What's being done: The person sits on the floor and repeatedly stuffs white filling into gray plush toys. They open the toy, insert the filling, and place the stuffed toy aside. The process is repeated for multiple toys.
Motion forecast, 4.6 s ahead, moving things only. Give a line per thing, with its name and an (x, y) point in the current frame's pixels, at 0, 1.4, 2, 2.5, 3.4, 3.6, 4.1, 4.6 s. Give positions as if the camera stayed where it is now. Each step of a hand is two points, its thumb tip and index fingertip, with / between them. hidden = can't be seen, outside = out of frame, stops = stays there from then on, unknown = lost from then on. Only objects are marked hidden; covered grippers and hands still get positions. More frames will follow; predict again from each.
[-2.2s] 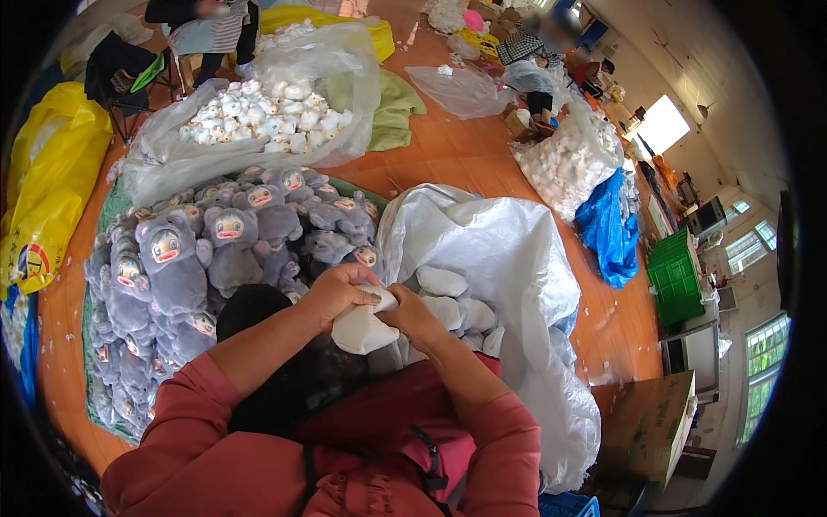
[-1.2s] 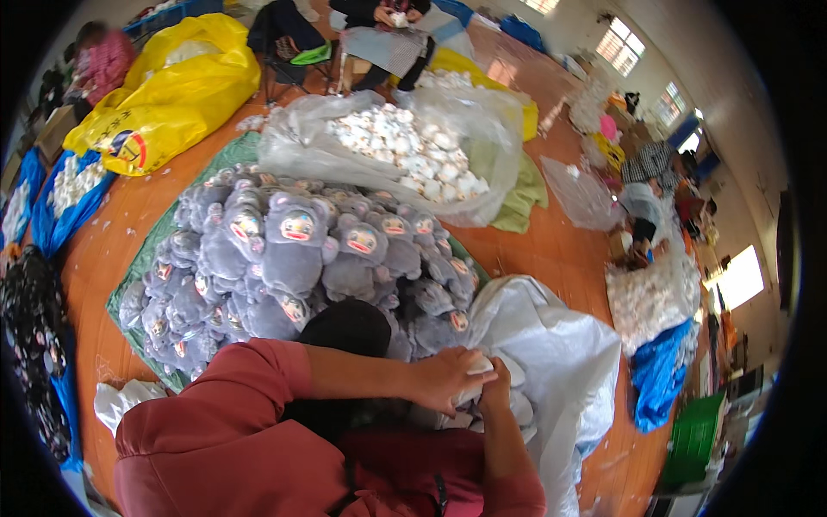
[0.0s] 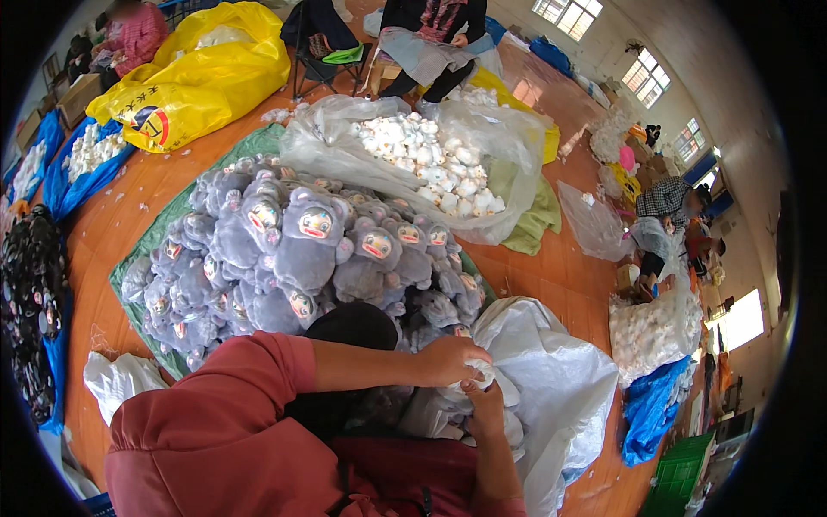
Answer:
gray plush toy skin with white lining: (476, 377) (471, 391) (466, 369) (455, 370) (461, 389) stops
left hand: (476, 380)/(486, 362) (482, 382)/(500, 369) (478, 336)/(488, 322) (460, 325)/(464, 326) (472, 393)/(473, 380) (464, 394)/(467, 371) (451, 389)/(458, 363) (457, 390)/(461, 368)
right hand: (462, 381)/(469, 366) (467, 375)/(472, 364) (444, 380)/(478, 354) (437, 380)/(460, 362) (451, 399)/(470, 379) (451, 392)/(469, 374) (464, 393)/(469, 376) (458, 388)/(471, 379)

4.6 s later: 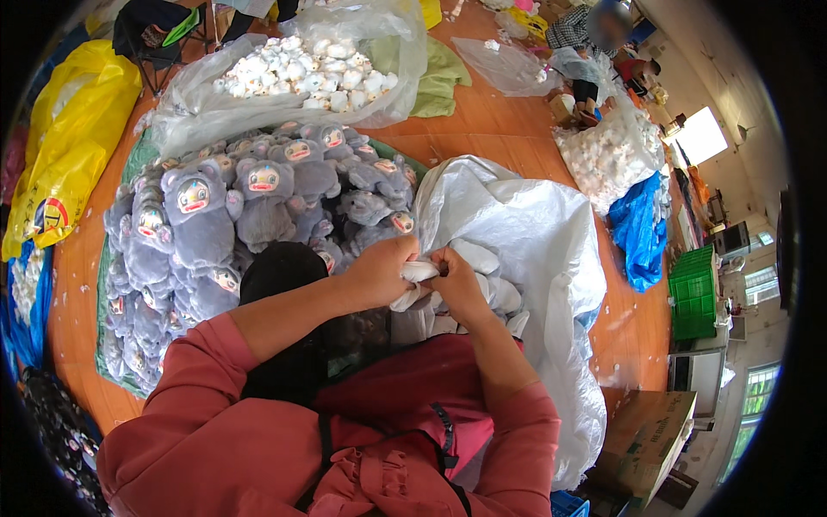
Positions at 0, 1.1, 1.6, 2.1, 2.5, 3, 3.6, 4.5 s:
gray plush toy skin with white lining: (413, 280) (413, 265) (425, 270) (427, 263) (432, 262) (429, 253) (404, 245) (408, 261)
left hand: (415, 286)/(406, 262) (408, 257)/(396, 239) (410, 286)/(426, 250) (418, 269)/(418, 239) (422, 287)/(414, 243) (424, 268)/(413, 226) (389, 222)/(383, 202) (400, 255)/(396, 227)
right hand: (420, 282)/(428, 267) (405, 281)/(418, 258) (421, 274)/(431, 259) (424, 264)/(434, 253) (429, 265)/(440, 252) (435, 259)/(442, 241) (399, 294)/(420, 272) (411, 311)/(425, 295)

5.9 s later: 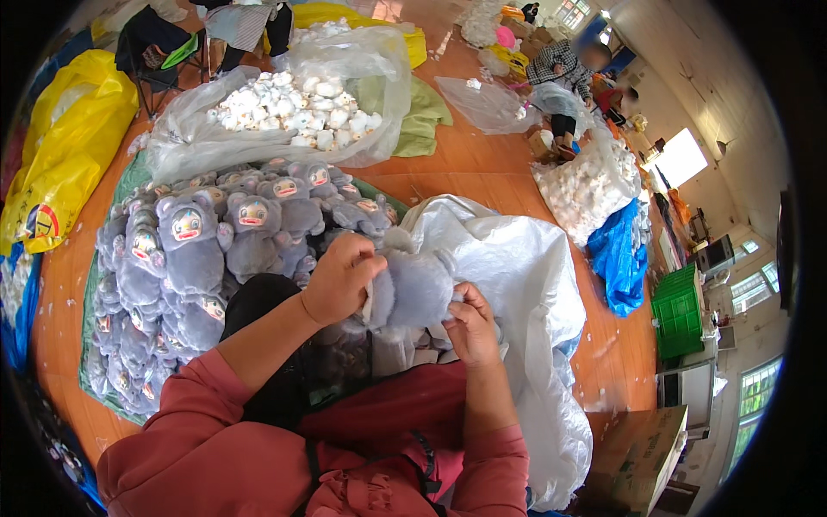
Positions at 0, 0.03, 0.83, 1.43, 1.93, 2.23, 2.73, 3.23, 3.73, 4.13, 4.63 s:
gray plush toy skin with white lining: (408, 287) (408, 288) (406, 322) (389, 304) (388, 313) (395, 312) (397, 302) (395, 313) (392, 307) (390, 315) (394, 325)
left hand: (371, 274)/(382, 267) (368, 268)/(379, 261) (397, 296)/(391, 282) (380, 282)/(389, 272) (385, 301)/(390, 287) (389, 303)/(395, 292) (381, 289)/(391, 268) (390, 291)/(402, 276) (385, 286)/(388, 274) (382, 293)/(385, 285) (389, 308)/(391, 301)
right hand: (449, 304)/(450, 294) (452, 307)/(453, 296) (445, 282)/(431, 285) (405, 306)/(407, 292) (391, 312)/(403, 303) (409, 304)/(416, 301) (419, 300)/(422, 298) (419, 297)/(421, 297) (411, 292)/(411, 288) (403, 306)/(401, 296) (397, 314)/(399, 310)

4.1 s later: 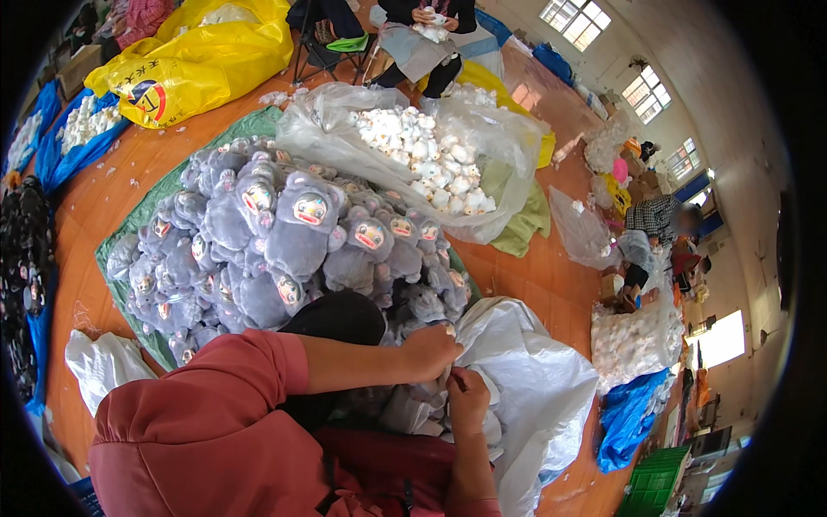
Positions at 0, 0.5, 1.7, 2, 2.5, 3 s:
gray plush toy skin with white lining: (437, 380) (434, 390) (445, 386) (451, 387) (435, 383) (447, 362)
left hand: (442, 360)/(448, 354) (440, 374)/(444, 370) (447, 369)/(458, 357) (451, 377)/(462, 367) (440, 363)/(451, 359) (450, 334)/(455, 324)
right hand: (451, 378)/(453, 369) (442, 383)/(445, 380) (458, 386)/(467, 383) (469, 385)/(476, 382) (454, 386)/(462, 382) (454, 398)/(483, 357)

